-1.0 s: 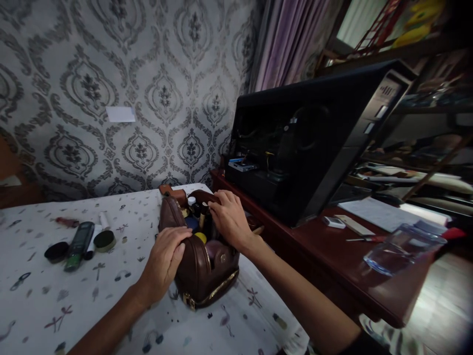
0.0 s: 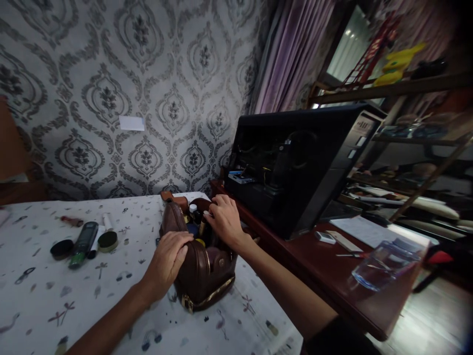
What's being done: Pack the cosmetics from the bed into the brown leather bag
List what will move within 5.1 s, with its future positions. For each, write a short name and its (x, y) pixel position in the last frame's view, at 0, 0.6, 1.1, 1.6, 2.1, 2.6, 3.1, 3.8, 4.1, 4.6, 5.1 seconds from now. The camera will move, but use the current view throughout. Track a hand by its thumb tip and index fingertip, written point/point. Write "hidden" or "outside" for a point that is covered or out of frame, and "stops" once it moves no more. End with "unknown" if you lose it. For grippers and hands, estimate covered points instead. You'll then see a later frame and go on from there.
brown leather bag: (201, 256) (201, 257) (199, 257) (200, 252) (202, 252) (194, 244) stops
glittery gold square compact: hidden hidden hidden hidden hidden outside outside outside outside outside (10, 304)
left hand: (185, 246)/(195, 241) (185, 247)/(195, 241) (184, 248)/(195, 239) (183, 252)/(196, 237) (184, 251)/(197, 234) (174, 264)/(183, 241) (110, 250)/(117, 238) (67, 238)/(53, 232) (43, 254)/(30, 250) (29, 273)/(9, 263) (25, 275)/(21, 281)
right hand: (207, 213)/(209, 213) (217, 203)/(215, 210) (223, 230)/(218, 234) (232, 275)/(224, 274) (241, 272)/(230, 263) (201, 261)/(192, 255) (200, 252)/(196, 243) (73, 304)/(61, 322) (68, 309)/(64, 331) (64, 313)/(60, 338) (63, 315)/(70, 339)

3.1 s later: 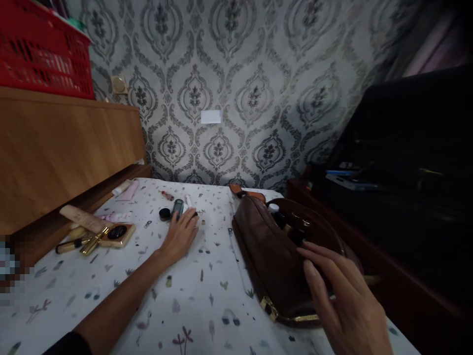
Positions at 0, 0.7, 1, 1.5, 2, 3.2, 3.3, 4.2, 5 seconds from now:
glittery gold square compact: (118, 234) (118, 234) (118, 234) (130, 237) (143, 242) (160, 262) (166, 263) (190, 265) (206, 279)
left hand: (196, 227)/(200, 219) (168, 209)/(160, 202) (155, 215)/(149, 211) (149, 226)/(141, 216) (149, 226)/(146, 229) (171, 272)/(171, 247) (177, 272)/(174, 241) (185, 231)/(195, 228) (204, 222)/(210, 228)
right hand: (308, 269)/(298, 254) (183, 262)/(176, 271) (176, 262)/(173, 276) (174, 264)/(171, 279) (174, 265)/(176, 284) (178, 263)/(176, 271) (180, 260)/(178, 270) (202, 243)/(197, 247) (206, 242)/(205, 246)

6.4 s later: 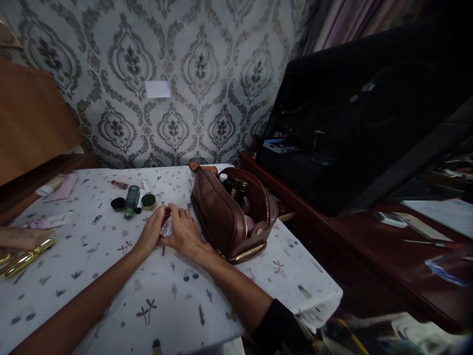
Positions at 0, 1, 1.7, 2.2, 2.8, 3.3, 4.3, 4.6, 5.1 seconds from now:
brown leather bag: (232, 212) (232, 212) (232, 212) (232, 221) stops
glittery gold square compact: (167, 227) (176, 220) (233, 178) (250, 194) (251, 203) (251, 203) (249, 208) stops
left hand: (165, 207)/(173, 209) (169, 204)/(177, 214) (206, 191)/(209, 188) (248, 208)/(238, 216) (251, 225)/(244, 231) (247, 224)/(237, 231) unknown
right hand: (160, 240)/(167, 208) (179, 226)/(177, 218) (239, 180)/(239, 167) (255, 199)/(248, 192) (253, 198)/(250, 196) (256, 201)/(248, 198) (255, 201)/(248, 196) (255, 199)/(249, 198) (257, 203)/(249, 197)

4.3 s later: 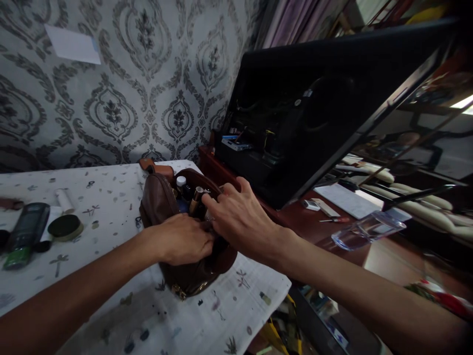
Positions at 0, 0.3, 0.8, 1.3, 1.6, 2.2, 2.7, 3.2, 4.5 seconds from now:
brown leather bag: (190, 237) (190, 237) (190, 239) (187, 238) (185, 238) (182, 239) (180, 237) (179, 235) (195, 232)
glittery gold square compact: (209, 223) (210, 222) (211, 221) (212, 221) (214, 219) (213, 218) (213, 218) (213, 221) (216, 206)
right hand: (215, 214)/(207, 208) (215, 212)/(209, 211) (218, 216)/(209, 209) (215, 217)/(210, 210) (223, 221)/(212, 212) (220, 216)/(218, 209) (216, 214)/(223, 210) (214, 212)/(221, 209) (222, 209)/(225, 209)

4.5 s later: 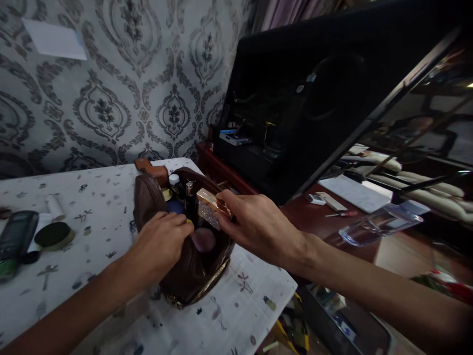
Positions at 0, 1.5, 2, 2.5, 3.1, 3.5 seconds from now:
brown leather bag: (185, 242) (189, 226) (190, 225) (191, 225) (185, 227) (182, 233)
glittery gold square compact: (211, 208) hidden hidden (203, 256) hidden hidden
left hand: (180, 231)/(188, 240) (177, 257)/(197, 248) (175, 251)/(198, 243) (178, 255)/(199, 241) (175, 246)/(199, 238) (172, 250)/(199, 238)

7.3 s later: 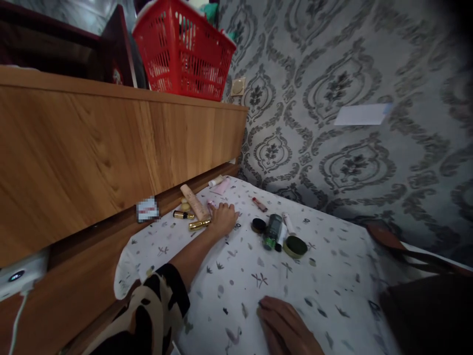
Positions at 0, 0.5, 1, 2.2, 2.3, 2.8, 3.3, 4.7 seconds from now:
white and pink floral tube: (212, 206) (231, 207) (222, 218) (258, 269) (261, 275) (272, 291) (311, 305) (330, 335)
left hand: (238, 212)/(232, 210) (226, 214)/(231, 201) (249, 221)/(249, 215) (268, 261)/(251, 253) (271, 266)/(254, 259) (278, 302)/(280, 291) (293, 304)/(290, 291) (322, 330)/(322, 321)

